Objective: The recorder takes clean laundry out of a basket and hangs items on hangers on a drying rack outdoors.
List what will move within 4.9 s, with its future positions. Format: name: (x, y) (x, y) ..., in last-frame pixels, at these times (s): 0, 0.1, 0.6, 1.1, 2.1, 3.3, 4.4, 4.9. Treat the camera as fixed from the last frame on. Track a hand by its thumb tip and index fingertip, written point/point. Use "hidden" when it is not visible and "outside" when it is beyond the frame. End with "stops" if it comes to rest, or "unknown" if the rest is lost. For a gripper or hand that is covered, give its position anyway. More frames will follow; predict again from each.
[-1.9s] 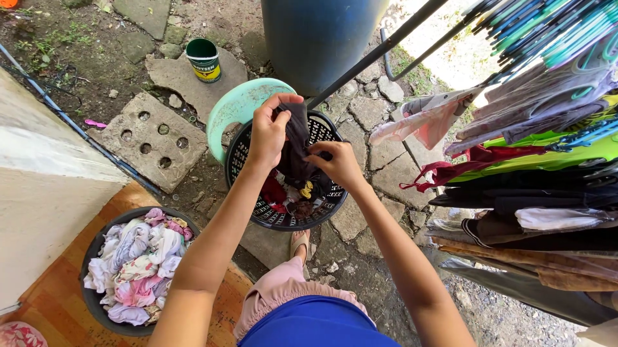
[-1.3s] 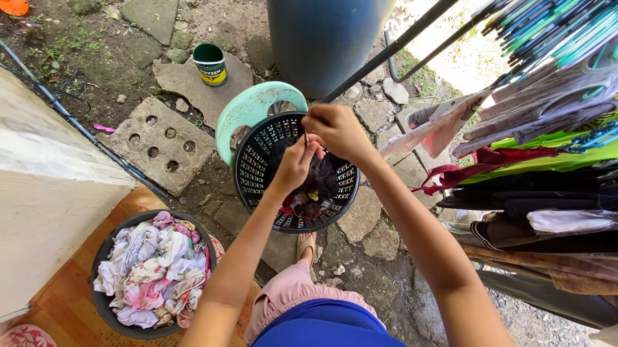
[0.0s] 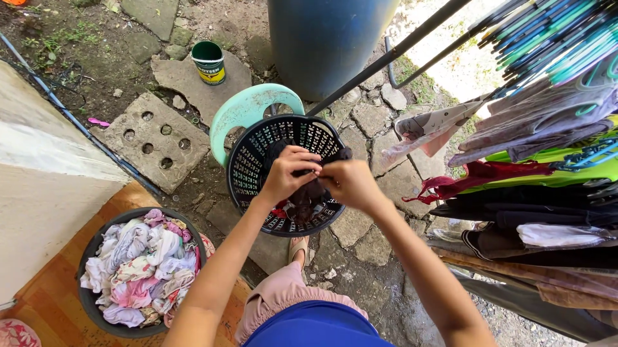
dark brown drawstring shorts: (307, 183) (307, 182) (307, 184) (315, 188) (311, 189) (338, 169) (586, 256) outside
left hand: (317, 174)/(318, 167) (314, 177)/(315, 168) (298, 173)/(301, 172) (332, 181)/(329, 172) (318, 164)/(320, 158) (344, 180)/(335, 158) (559, 221)/(592, 224) outside
right hand: (324, 181)/(321, 177) (317, 194)/(319, 195) (333, 166)/(334, 164) (335, 165)/(337, 156) (325, 169)/(326, 167) (385, 132)/(380, 132) outside outside

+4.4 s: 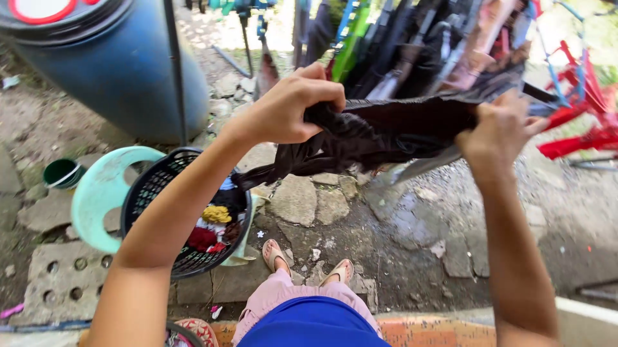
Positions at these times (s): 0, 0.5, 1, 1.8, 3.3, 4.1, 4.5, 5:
dark brown drawstring shorts: (386, 130) (496, 135) (582, 158) (471, 197) (262, 111) (243, 114) (242, 114) (253, 106)
green plastic hanger: hidden hidden hidden hidden hidden hidden (278, 26) (350, 112)
left hand: (326, 124)/(339, 112) (404, 90)/(419, 85) unknown
right hand: (468, 135)/(478, 119) outside outside (507, 204)/(520, 171) (252, 3)/(253, 3) outside (313, 64)/(305, 73) (420, 166)/(411, 165)

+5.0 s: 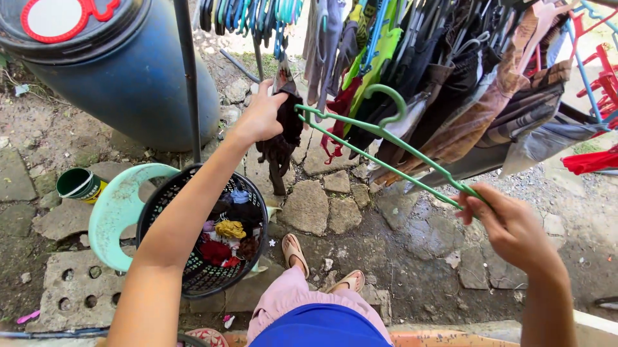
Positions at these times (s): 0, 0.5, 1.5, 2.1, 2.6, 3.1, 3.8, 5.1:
dark brown drawstring shorts: (281, 140) (319, 169) (393, 192) (439, 210) (461, 217) (412, 200) (308, 141) (505, 256)
green plastic hanger: (386, 145) (371, 127) (378, 158) (456, 173) (467, 166) (406, 149) (316, 98) (612, 246)
left hand: (276, 127)/(285, 99) (325, 130)/(327, 122) (354, 174)/(358, 166) (443, 178)/(446, 169) (370, 159)/(395, 145) (365, 148)/(357, 138) (268, 93)/(267, 81) (492, 125)/(508, 98)
right hand: (471, 201)/(459, 199) (449, 135)/(450, 133) (481, 175)/(475, 160) (475, 204)/(493, 191) (515, 196)/(516, 190) (450, 170)/(456, 160) (388, 140)/(389, 134) outside

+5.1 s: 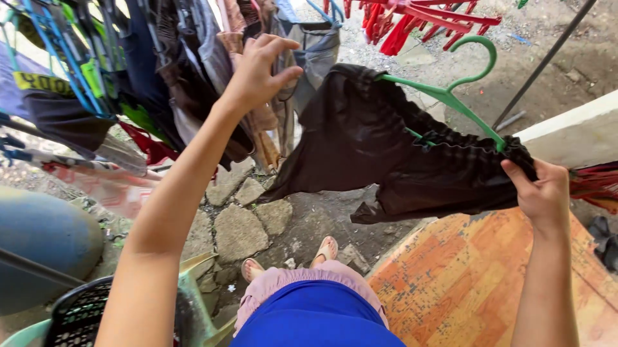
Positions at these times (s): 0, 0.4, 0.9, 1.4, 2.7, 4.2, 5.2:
dark brown drawstring shorts: (396, 159) (410, 143) (381, 143) (363, 138) (305, 85) (319, 151) (319, 151)
green plastic hanger: (444, 101) (431, 84) (401, 66) (389, 54) outside outside hidden
left hand: (302, 74)/(297, 45) (282, 26)/(271, 15) outside outside (292, 34)/(291, 9) (168, 171)/(150, 158) outside
right hand: (500, 161)/(504, 168) (495, 143)/(496, 143) (443, 129)/(446, 135) (423, 114)/(425, 120) (299, 49)/(303, 38) (231, 141)/(233, 100) (130, 344)/(95, 323)

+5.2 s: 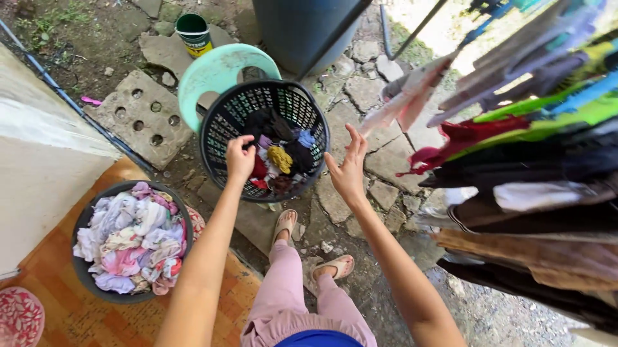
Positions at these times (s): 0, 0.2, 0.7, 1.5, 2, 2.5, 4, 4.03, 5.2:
black shorts with white tag: (300, 157) (300, 157) (300, 157) (277, 151) (267, 129) (261, 144) (475, 242) (473, 245) outside
left hand: (254, 145)/(252, 136) (256, 150)/(255, 144) (285, 143)/(285, 130) (274, 159)/(264, 143) (259, 129)/(260, 127) (263, 117)/(267, 122) (445, 192)/(463, 201) (448, 197)/(466, 207) outside
right hand: (326, 153)/(349, 123) (302, 142)/(323, 115) (288, 127)/(310, 110) (293, 121)/(314, 105) (293, 123)/(306, 106) (286, 156)/(290, 119) (520, 311)/(534, 290) (513, 313)/(523, 293) outside

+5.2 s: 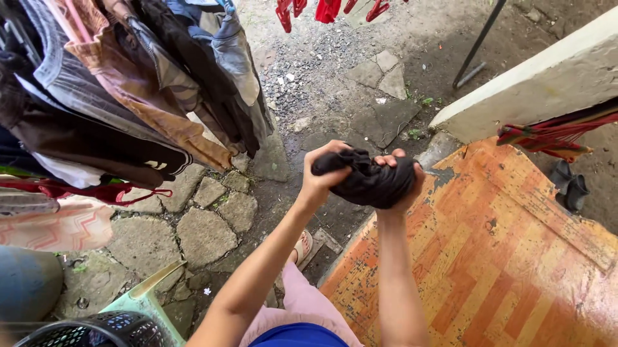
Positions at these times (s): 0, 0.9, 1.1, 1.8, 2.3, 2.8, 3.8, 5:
black shorts with white tag: (372, 178) (354, 152) (353, 152) (183, 220) (89, 274) (127, 289) (91, 289) (133, 263)
left hand: (346, 173)/(350, 157) (383, 186)/(372, 184) (369, 192)/(367, 181) (75, 218)/(115, 195) outside outside (6, 308)/(2, 311) (109, 299)/(84, 257)
right hand: (419, 169)/(400, 159) (332, 139)/(331, 129) (329, 128)/(330, 119) (209, 195)/(195, 174) (233, 146)/(230, 142) (201, 185)/(204, 165) (118, 222)/(112, 226) (165, 232)/(110, 213)

